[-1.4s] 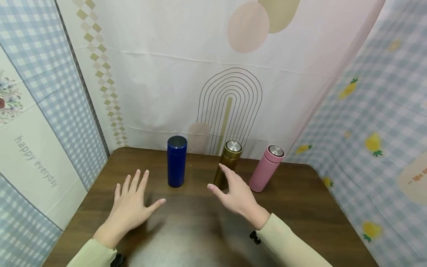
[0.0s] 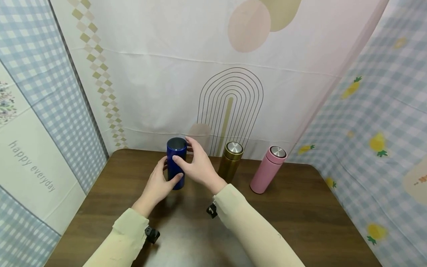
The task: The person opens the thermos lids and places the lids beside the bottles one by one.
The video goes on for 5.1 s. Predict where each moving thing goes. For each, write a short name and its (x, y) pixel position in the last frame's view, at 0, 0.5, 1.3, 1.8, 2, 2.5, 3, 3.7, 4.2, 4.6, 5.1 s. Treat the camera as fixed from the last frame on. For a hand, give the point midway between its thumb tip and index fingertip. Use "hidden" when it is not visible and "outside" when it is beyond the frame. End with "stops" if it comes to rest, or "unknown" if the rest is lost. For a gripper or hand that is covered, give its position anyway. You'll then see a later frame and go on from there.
blue thermos bottle: (175, 168) (176, 168) (186, 184) (184, 195) (175, 197) (178, 198) (186, 204) (182, 204) (176, 199) (176, 200) (176, 203)
blue thermos lid: (177, 146) (178, 148) (202, 168) (209, 181) (210, 188) (212, 187) (216, 191) (212, 195) (208, 191) (209, 192) (208, 195)
left hand: (176, 164) (177, 165) (189, 182) (191, 194) (188, 194) (190, 196) (195, 203) (192, 205) (186, 198) stops
right hand: (182, 146) (181, 148) (199, 166) (207, 180) (208, 183) (208, 183) (207, 191) (205, 193) (209, 187) (209, 189) (208, 194)

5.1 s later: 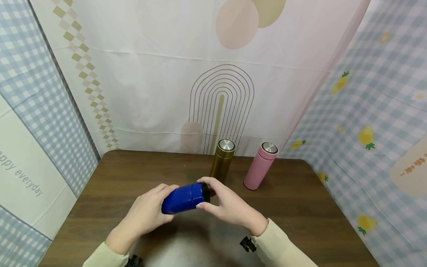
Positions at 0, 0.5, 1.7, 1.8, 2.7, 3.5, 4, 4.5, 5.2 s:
blue thermos bottle: (169, 202) (165, 196) (164, 193) (164, 193) (165, 195) (167, 197) (164, 197) stops
left hand: (179, 200) (178, 195) (178, 192) (178, 191) (178, 193) (180, 195) (178, 196) stops
right hand: (200, 193) (204, 190) (204, 182) (205, 182) (203, 186) (207, 186) (203, 189) stops

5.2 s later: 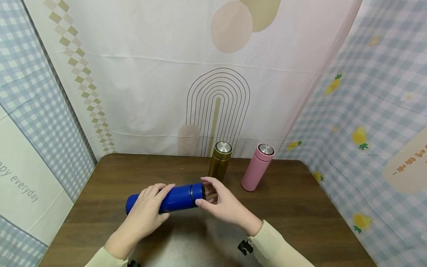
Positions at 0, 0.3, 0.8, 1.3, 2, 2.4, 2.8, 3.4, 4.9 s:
blue thermos bottle: (161, 200) (162, 200) (163, 200) (163, 201) (163, 200) (163, 202) (162, 202) (161, 202) (160, 184)
blue thermos lid: (198, 194) (200, 195) (200, 196) (202, 197) (202, 195) (200, 197) (200, 197) (201, 202) (206, 199)
right hand: (200, 189) (202, 189) (200, 190) (204, 186) (203, 187) (201, 192) (201, 191) (198, 200) (204, 198)

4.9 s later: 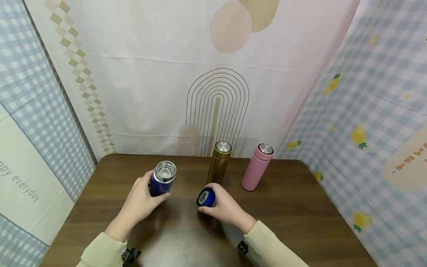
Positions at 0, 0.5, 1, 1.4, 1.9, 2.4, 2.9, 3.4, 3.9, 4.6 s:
blue thermos bottle: (160, 183) (162, 182) (163, 180) (164, 175) (164, 175) (165, 172) stops
blue thermos lid: (206, 198) (198, 202) (191, 206) (188, 208) (184, 212) stops
left hand: (165, 182) (166, 179) (167, 177) (167, 173) (168, 172) (168, 170) (169, 169) (170, 167) (165, 178) (178, 190)
right hand: (204, 197) (197, 201) (190, 205) (186, 207) (185, 212) (184, 213) (184, 212) (184, 212) (196, 205) (226, 187)

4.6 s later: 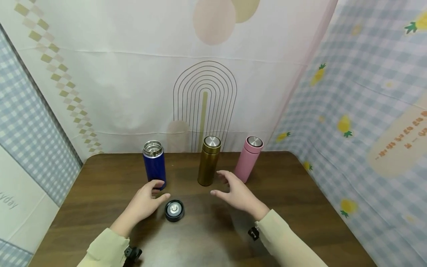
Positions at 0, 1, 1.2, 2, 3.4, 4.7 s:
gold thermos bottle: (208, 165) (208, 165) (208, 165) (209, 168) (191, 177) (173, 194)
gold thermos lid with silver top: (211, 145) (211, 145) (211, 145) (213, 150) (207, 159) (203, 182)
left hand: (168, 188) (201, 166) (204, 162) (208, 163) (196, 175) (184, 190)
right hand: (216, 182) (222, 149) (220, 146) (216, 151) (210, 160) (200, 177)

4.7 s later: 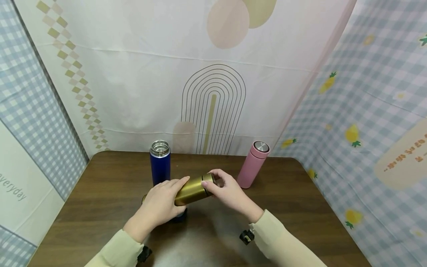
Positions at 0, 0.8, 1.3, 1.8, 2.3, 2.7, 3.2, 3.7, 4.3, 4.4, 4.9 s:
gold thermos bottle: (178, 194) (176, 196) (171, 195) stops

